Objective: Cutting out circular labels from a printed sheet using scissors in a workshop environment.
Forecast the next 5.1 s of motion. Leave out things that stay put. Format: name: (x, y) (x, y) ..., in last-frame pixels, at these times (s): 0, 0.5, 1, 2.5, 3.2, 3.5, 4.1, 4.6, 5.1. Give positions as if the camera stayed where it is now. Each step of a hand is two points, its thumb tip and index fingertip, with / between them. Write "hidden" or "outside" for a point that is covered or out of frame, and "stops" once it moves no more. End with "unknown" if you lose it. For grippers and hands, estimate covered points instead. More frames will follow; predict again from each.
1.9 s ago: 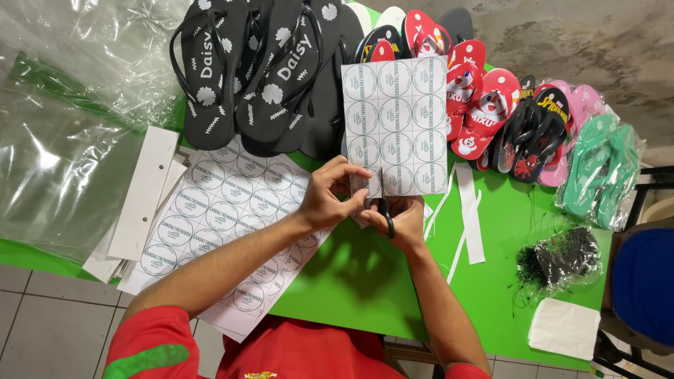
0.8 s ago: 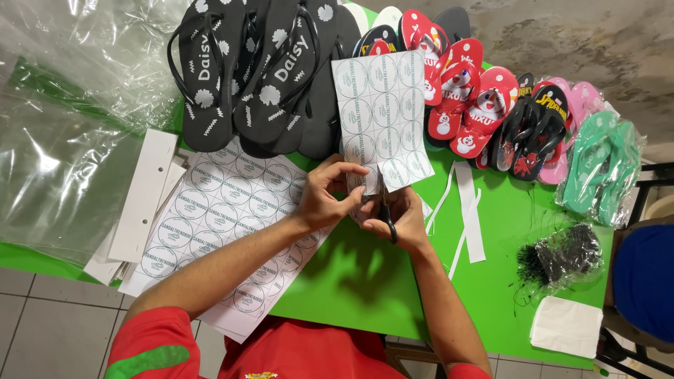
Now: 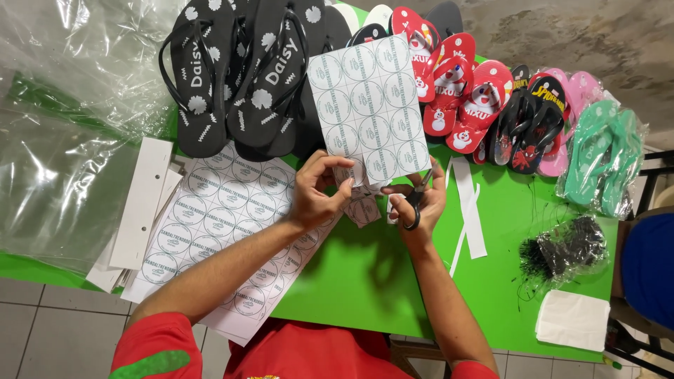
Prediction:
small printed label sheet: (369, 111) (368, 111) (385, 116) (353, 127) (364, 138) (371, 143) stops
black scissors: (414, 200) (412, 202) (407, 205) (404, 208) (381, 221) (378, 221) (374, 217) stops
left hand: (350, 180)/(352, 165) (350, 181)/(353, 164) (352, 186)/(362, 158) (348, 173)/(348, 192) (357, 184)/(356, 198) (358, 190)/(353, 203) (362, 192)/(351, 209) stops
right hand: (391, 197)/(425, 162) (392, 214)/(408, 175) (391, 218)/(392, 171) (384, 224)/(376, 181) (370, 246)/(360, 224) (365, 243)/(356, 222) (357, 237)/(353, 215) stops

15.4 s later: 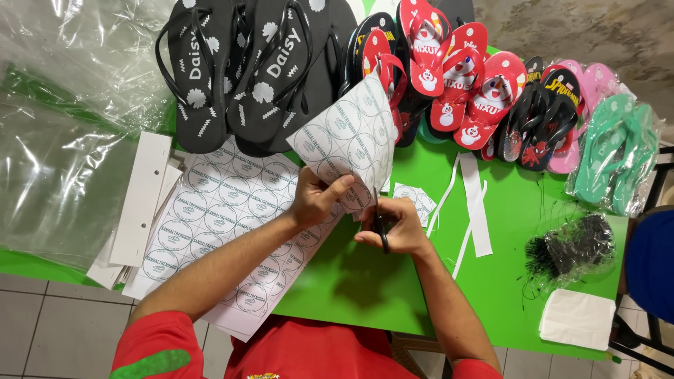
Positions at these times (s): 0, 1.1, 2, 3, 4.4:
small printed label sheet: (350, 142) (359, 131) (345, 123) (352, 122) (348, 127)
black scissors: (378, 219) (412, 188) (377, 214) (378, 210) (456, 371)
left hand: (351, 176)/(355, 181) (356, 177)/(359, 199) (353, 173)/(358, 192) stops
right hand: (355, 238)/(362, 221) (388, 182)/(403, 171) (350, 230)/(354, 210) (353, 224)/(357, 204) outside

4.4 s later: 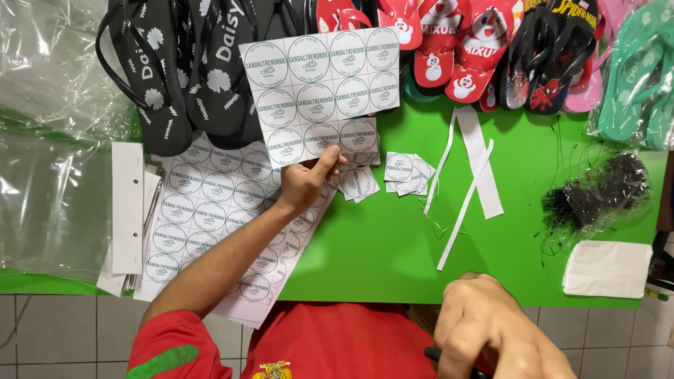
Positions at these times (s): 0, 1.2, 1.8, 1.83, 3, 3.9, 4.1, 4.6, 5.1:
black scissors: (442, 358) (378, 188) (350, 190) (350, 190) (356, 187) stops
left hand: (334, 153)/(343, 166) (341, 160)/(337, 166) (342, 149)/(341, 179) (343, 150)/(341, 180) (350, 157)/(345, 190) (357, 152)/(354, 142) (360, 154)/(356, 147) (359, 147)/(354, 144) (355, 146)/(352, 141)
right hand: outside (362, 209)/(366, 180) (327, 208)/(336, 191) (327, 206)/(336, 191) (335, 200)/(340, 190) (337, 199)/(355, 165) (338, 199)/(354, 166) (339, 199)/(351, 160) (336, 200)/(352, 146)

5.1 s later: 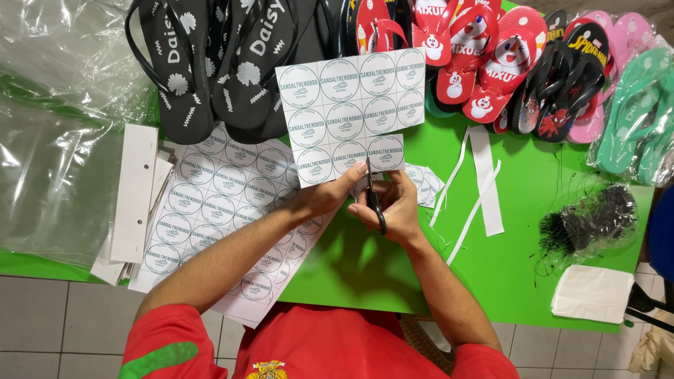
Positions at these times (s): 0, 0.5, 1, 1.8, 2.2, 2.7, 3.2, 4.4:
left hand: (381, 157)/(375, 152) (376, 157)/(373, 153) (379, 160)/(376, 155) (378, 158)/(375, 157) (380, 158)/(375, 159) (381, 162)/(377, 163) (381, 165)/(378, 168) (380, 173)/(380, 177)
right hand: (350, 208)/(370, 156) (350, 209)/(368, 158) (350, 207)/(367, 160) (351, 208)/(368, 159) (351, 207)/(367, 161) (350, 206)/(366, 164) (350, 207)/(364, 169) (349, 203)/(366, 181)

